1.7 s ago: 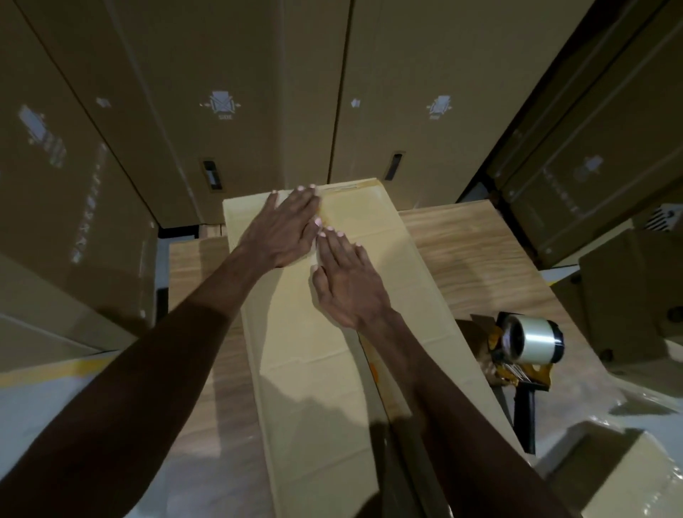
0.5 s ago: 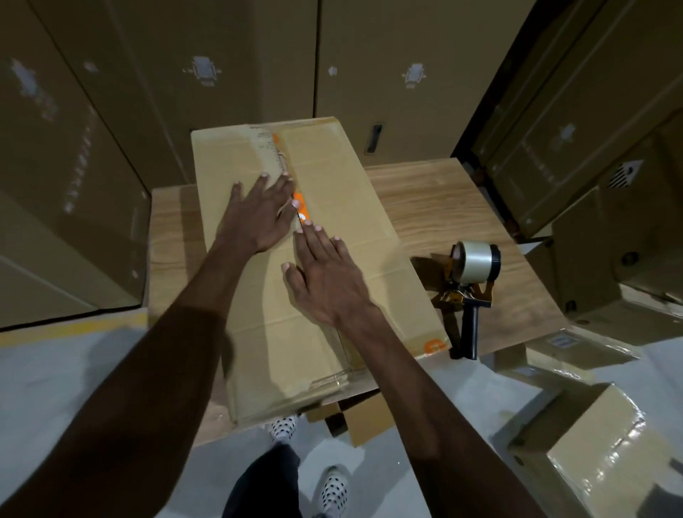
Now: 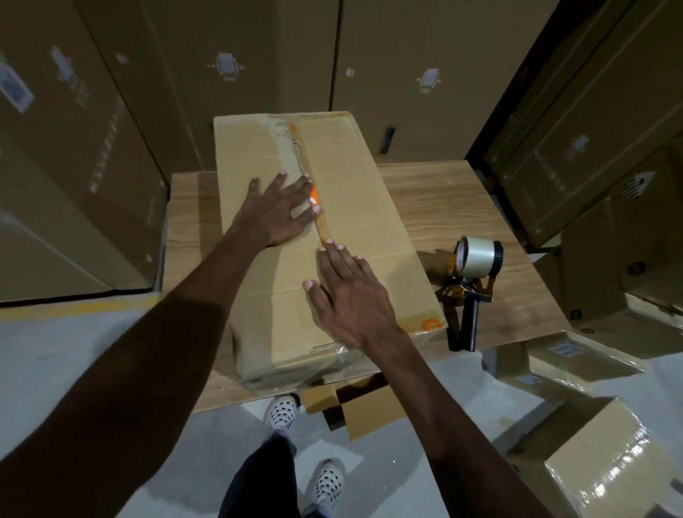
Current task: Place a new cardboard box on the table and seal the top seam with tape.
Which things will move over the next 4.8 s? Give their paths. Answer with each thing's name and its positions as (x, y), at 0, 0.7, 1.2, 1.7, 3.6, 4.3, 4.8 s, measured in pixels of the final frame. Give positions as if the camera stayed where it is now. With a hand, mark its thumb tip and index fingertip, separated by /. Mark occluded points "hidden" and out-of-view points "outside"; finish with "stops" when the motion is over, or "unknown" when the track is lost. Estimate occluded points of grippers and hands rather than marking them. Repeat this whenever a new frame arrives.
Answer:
long brown cardboard box with orange tape remnants: (317, 240) (317, 240) (307, 244) (235, 257) (236, 214) stops
yellow and black tape dispenser with clear tape roll: (474, 279) (474, 279) (474, 279) (474, 279) (474, 280) (494, 234) (485, 180)
left hand: (317, 207)/(309, 180) (326, 235)/(313, 202) (320, 239)/(298, 205) (276, 261)/(228, 228) (376, 220)/(355, 178) (389, 195)/(371, 168) (422, 174)/(422, 158)
right hand: (313, 282)/(323, 249) (328, 327)/(335, 290) (340, 355)/(355, 308) (321, 272)/(340, 246) (456, 296)/(462, 305) (466, 257)/(468, 263) (451, 205)/(447, 212)

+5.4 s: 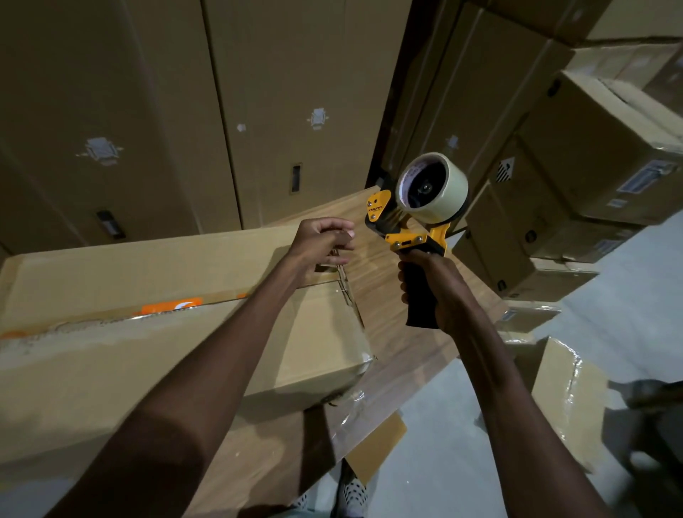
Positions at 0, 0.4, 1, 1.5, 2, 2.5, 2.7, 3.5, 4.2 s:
yellow and black tape dispenser with clear tape roll: (419, 226) (421, 224) (412, 253) (388, 254) (379, 254) (377, 262) (374, 263) (405, 313) (436, 391)
left hand: (350, 236)/(354, 229) (348, 229)/(344, 221) (337, 214)/(325, 195) (330, 223)/(315, 206) (315, 219)/(310, 203) (317, 212)/(317, 213) (329, 236)/(326, 220) (333, 257)/(327, 234) (341, 281)/(331, 255)
right hand: (398, 257)/(397, 261) (403, 261)/(400, 267) (397, 292)/(394, 299) (376, 293)/(371, 304) (368, 292)/(365, 304) (368, 298)/(364, 310) (368, 297)/(364, 310) (386, 343)/(384, 358) (406, 402)/(405, 420)

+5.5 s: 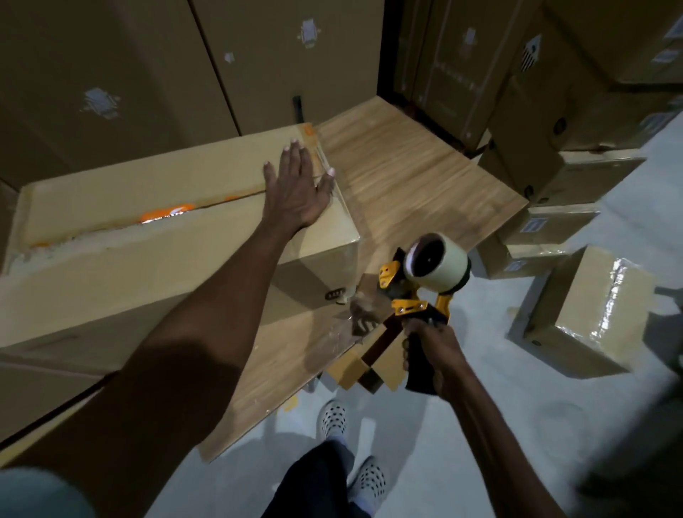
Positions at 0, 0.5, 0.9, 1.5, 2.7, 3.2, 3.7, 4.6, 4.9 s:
long brown cardboard box with orange tape remnants: (181, 248) (181, 248) (181, 248) (188, 214) (170, 225) (172, 228) stops
yellow and black tape dispenser with clear tape roll: (425, 294) (452, 188) (445, 147) (426, 191) (426, 185) stops
left hand: (330, 173)/(303, 149) (331, 174)/(307, 150) (331, 162)/(313, 137) (323, 157)/(309, 142) (224, 259)/(210, 240) (249, 306)/(215, 263) (260, 304)/(210, 266) (251, 304)/(179, 283) (266, 275)/(173, 273)
right hand: (403, 329)/(409, 334) (430, 212)/(434, 216) (428, 174)/(431, 177) (417, 209)/(424, 220) (277, 263)/(270, 238) (246, 290)/(230, 253) (273, 284)/(236, 243) (274, 255)/(245, 236) (284, 262)/(243, 238)

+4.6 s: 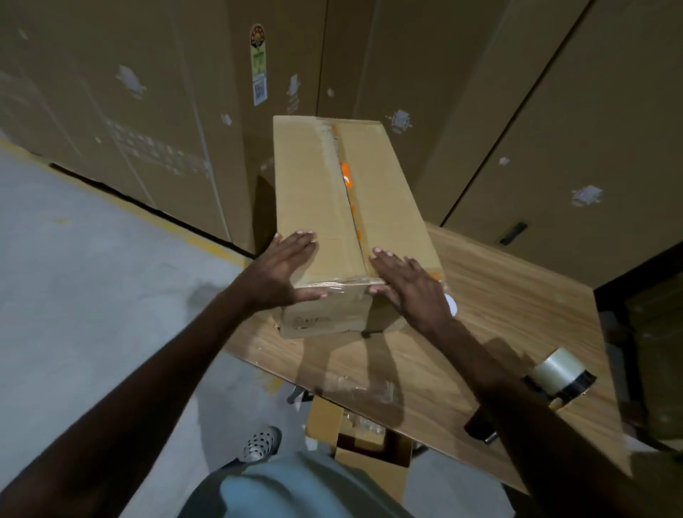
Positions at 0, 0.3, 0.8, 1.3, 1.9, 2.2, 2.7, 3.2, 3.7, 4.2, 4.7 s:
long brown cardboard box with orange tape remnants: (350, 214) (349, 215) (348, 218) (347, 217) (353, 222) (355, 219) (357, 216) (354, 217) (356, 215) (373, 219) (376, 229)
left hand: (326, 295)/(313, 240) (353, 292)/(317, 233) (328, 284)/(306, 232) (352, 283)/(322, 239) (356, 290)/(355, 238) (352, 287)/(352, 237) (352, 288)/(351, 239) (348, 288)/(351, 238) (305, 258)/(306, 220) (330, 278)/(346, 226) (378, 297)/(378, 258)
right hand: (372, 288)/(373, 260) (373, 299)/(370, 259) (361, 292)/(376, 259) (373, 280)/(389, 249) (384, 273)/(382, 254) (374, 288)/(375, 255) (370, 306)/(376, 262) (374, 306)/(374, 261) (338, 282)/(352, 254) (348, 272)/(373, 252) (411, 265)/(422, 250)

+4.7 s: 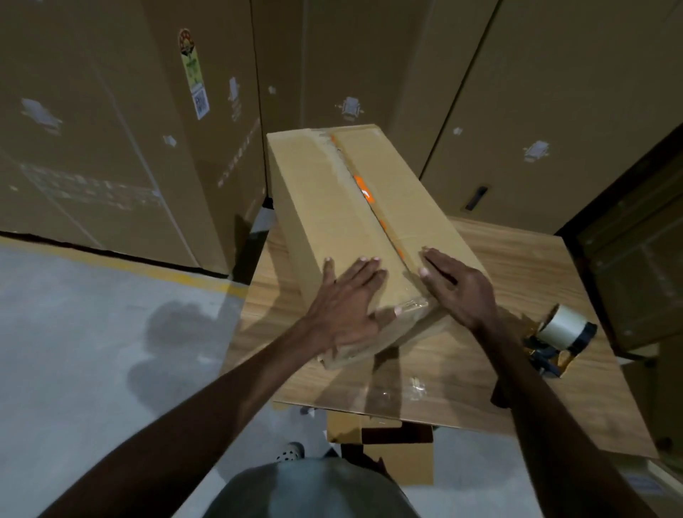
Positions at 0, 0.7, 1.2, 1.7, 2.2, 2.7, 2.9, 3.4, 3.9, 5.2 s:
long brown cardboard box with orange tape remnants: (368, 233) (370, 264) (382, 253) (408, 251) (406, 238) (396, 236) (398, 237) (398, 237) (396, 237) (402, 237)
yellow and black tape dispenser with clear tape roll: (553, 345) (553, 345) (553, 345) (553, 345) (553, 345) (547, 349) (545, 351) (546, 348) (587, 305) (440, 236)
left hand: (397, 307)/(383, 265) (448, 277)/(425, 263) (344, 217)/(326, 193) (348, 224)/(336, 194) (393, 240)/(364, 210) (457, 279)/(433, 237) (455, 281)/(433, 235) (455, 282)/(433, 235) (459, 268)/(431, 235) (363, 202)/(377, 191)
right hand: (423, 268)/(424, 247) (470, 241)/(464, 225) (422, 236)/(439, 216) (379, 222)/(410, 205) (411, 234)/(434, 212) (545, 364)/(541, 362) (522, 372)/(526, 383) (528, 349)/(531, 352) (546, 317)/(547, 316) (394, 259)/(391, 260)

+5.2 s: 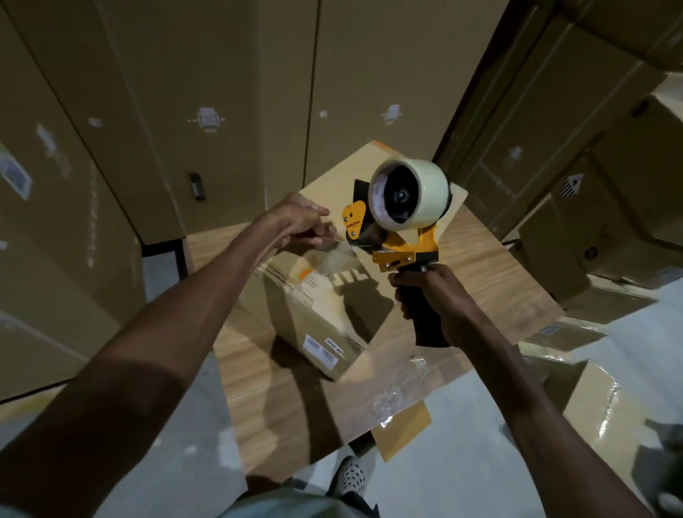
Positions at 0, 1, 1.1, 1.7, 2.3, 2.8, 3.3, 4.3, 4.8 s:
yellow and black tape dispenser with clear tape roll: (400, 235) (387, 288) (383, 292) (370, 307) (401, 331) (394, 332) (415, 381) (481, 300) (460, 296)
left hand: (318, 232)/(325, 215) (238, 225)/(220, 216) (239, 230)/(222, 220) (238, 232)/(221, 217) (277, 268)/(267, 239) (327, 282)/(313, 253) (357, 314)/(315, 253) (356, 283)/(310, 248) (357, 281)/(310, 248)
right hand: (393, 281)/(391, 283) (381, 329)/(379, 331) (379, 331)/(373, 330) (369, 349)/(360, 337) (412, 384)/(412, 389) (411, 394)/(414, 404) (436, 439)/(444, 450) (463, 326)/(474, 331) (455, 321)/(455, 323)

